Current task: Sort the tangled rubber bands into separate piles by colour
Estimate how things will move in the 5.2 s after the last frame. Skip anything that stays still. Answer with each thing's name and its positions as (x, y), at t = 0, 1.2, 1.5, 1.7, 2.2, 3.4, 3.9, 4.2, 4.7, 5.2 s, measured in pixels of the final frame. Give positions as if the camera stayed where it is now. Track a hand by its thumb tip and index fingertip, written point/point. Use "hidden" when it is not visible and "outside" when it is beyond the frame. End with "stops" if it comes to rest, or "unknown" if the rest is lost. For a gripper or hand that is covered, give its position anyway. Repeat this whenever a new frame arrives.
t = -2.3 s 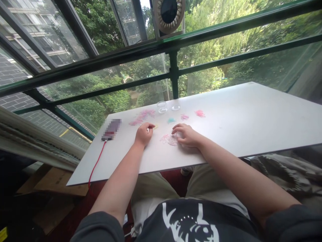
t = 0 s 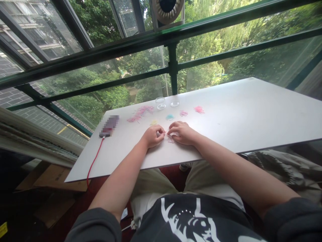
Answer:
left hand: (163, 135)/(164, 136) (162, 135)/(162, 137) (163, 136)/(162, 137) (164, 134)/(163, 135) (164, 132)/(165, 133) (166, 133)/(167, 133) (147, 123)/(148, 124) (149, 123)/(150, 123) (145, 124)/(147, 121) (153, 129)/(156, 129)
right hand: (172, 137)/(167, 135) (175, 129)/(173, 131) (175, 130)/(173, 131) (174, 133)/(171, 133) (171, 134)/(166, 131) (171, 131)/(168, 132) (178, 123)/(175, 124) (179, 123)/(177, 124) (183, 124)/(179, 126) (173, 133)/(177, 129)

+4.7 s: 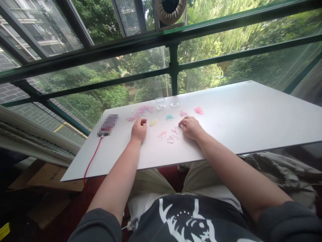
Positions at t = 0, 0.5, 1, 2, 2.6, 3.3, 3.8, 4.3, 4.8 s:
bunch of pink rubber bands: (162, 135) (162, 135) (162, 135) (163, 135) (163, 135) (162, 134) (163, 132) (163, 132) (159, 129)
left hand: (145, 124)/(147, 121) (152, 129)/(155, 129) (155, 130)/(158, 130) (163, 136)/(164, 135) (174, 143)/(172, 143) (154, 128)/(154, 129) (164, 132)/(164, 132) (164, 132)/(163, 133) (160, 128)/(159, 131)
right hand: (182, 125)/(178, 126) (173, 134)/(177, 130) (180, 128)/(178, 129) (178, 135)/(177, 136) (175, 133)/(173, 134) (176, 133)/(173, 134) stops

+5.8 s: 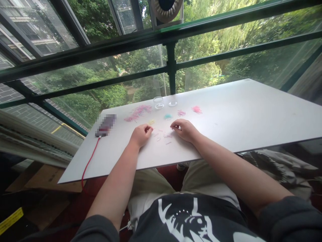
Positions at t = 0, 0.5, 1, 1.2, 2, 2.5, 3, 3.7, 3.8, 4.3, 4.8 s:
bunch of pink rubber bands: (151, 129) (156, 135) (154, 133) (156, 131) (162, 133) stops
left hand: (153, 130)/(153, 131) (158, 137)/(158, 135) (155, 133)/(155, 134) (157, 132)/(157, 133) (164, 134)/(162, 133) (165, 136)/(163, 137) (166, 137)/(165, 137) (164, 135)/(160, 133) stops
right hand: (175, 128)/(171, 129) (174, 128)/(172, 128) (174, 128)/(172, 129) (170, 131)/(168, 133) (167, 136)/(163, 132) (165, 137)/(162, 136) (167, 136)/(166, 137) (165, 135)/(161, 135) (165, 135)/(161, 136) (166, 134)/(165, 136) (167, 135)/(165, 138)

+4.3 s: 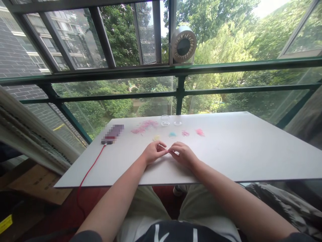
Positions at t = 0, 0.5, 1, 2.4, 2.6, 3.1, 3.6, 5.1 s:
bunch of pink rubber bands: (168, 151) (168, 151) (198, 133) (200, 130) stops
left hand: (169, 153)/(166, 148) (168, 153)/(166, 150) (166, 150)/(164, 148) (166, 150)/(164, 149) (165, 150)/(163, 149) (165, 150)/(163, 149) (162, 147)/(161, 147) (160, 144)/(160, 146)
right hand: (170, 152)/(168, 153) (171, 153)/(168, 155) (198, 133)/(196, 133) (201, 129)/(202, 129) (197, 131)/(198, 130) (198, 132)/(197, 131) (188, 141)/(187, 139) (183, 147)/(183, 148)

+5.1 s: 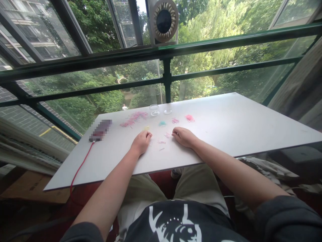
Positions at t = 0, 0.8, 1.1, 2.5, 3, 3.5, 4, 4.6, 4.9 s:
left hand: (150, 135)/(151, 137) (150, 135)/(151, 137) (151, 135)/(150, 138) (152, 140)/(153, 140) (158, 144)/(159, 142) (162, 149)/(161, 145) (158, 146)/(160, 144) (161, 148)/(160, 148) (161, 147)/(162, 148)
right hand: (173, 135)/(173, 136) (174, 134)/(173, 135) (174, 134)/(173, 135) (177, 135)/(175, 135) (169, 140)/(168, 138) (171, 142)/(169, 141) (172, 142)/(168, 143) (171, 144)/(166, 141) (171, 146)/(167, 148)

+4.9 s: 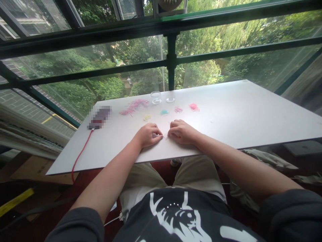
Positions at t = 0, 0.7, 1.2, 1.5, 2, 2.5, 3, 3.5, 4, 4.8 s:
bunch of purple rubber bands: (165, 137) (168, 136) (167, 138) (167, 138) (166, 138) (168, 135) (179, 113) (178, 109) stops
left hand: (162, 137)/(162, 137) (166, 137)/(165, 138) (156, 133)/(161, 132) (157, 135)/(160, 134) (157, 131)/(156, 131) (141, 128)/(146, 125) (147, 130)/(150, 129) (147, 130)/(150, 129) (150, 134)/(151, 131) (159, 128)/(161, 128)
right hand: (172, 135)/(168, 137) (172, 134)/(171, 136) (175, 133)/(169, 132) (173, 136)/(172, 137) (166, 140)/(166, 139) (168, 134)/(168, 136) (180, 113)/(179, 116) (182, 103)/(181, 107) (178, 126)/(177, 125) (197, 105)/(196, 107)

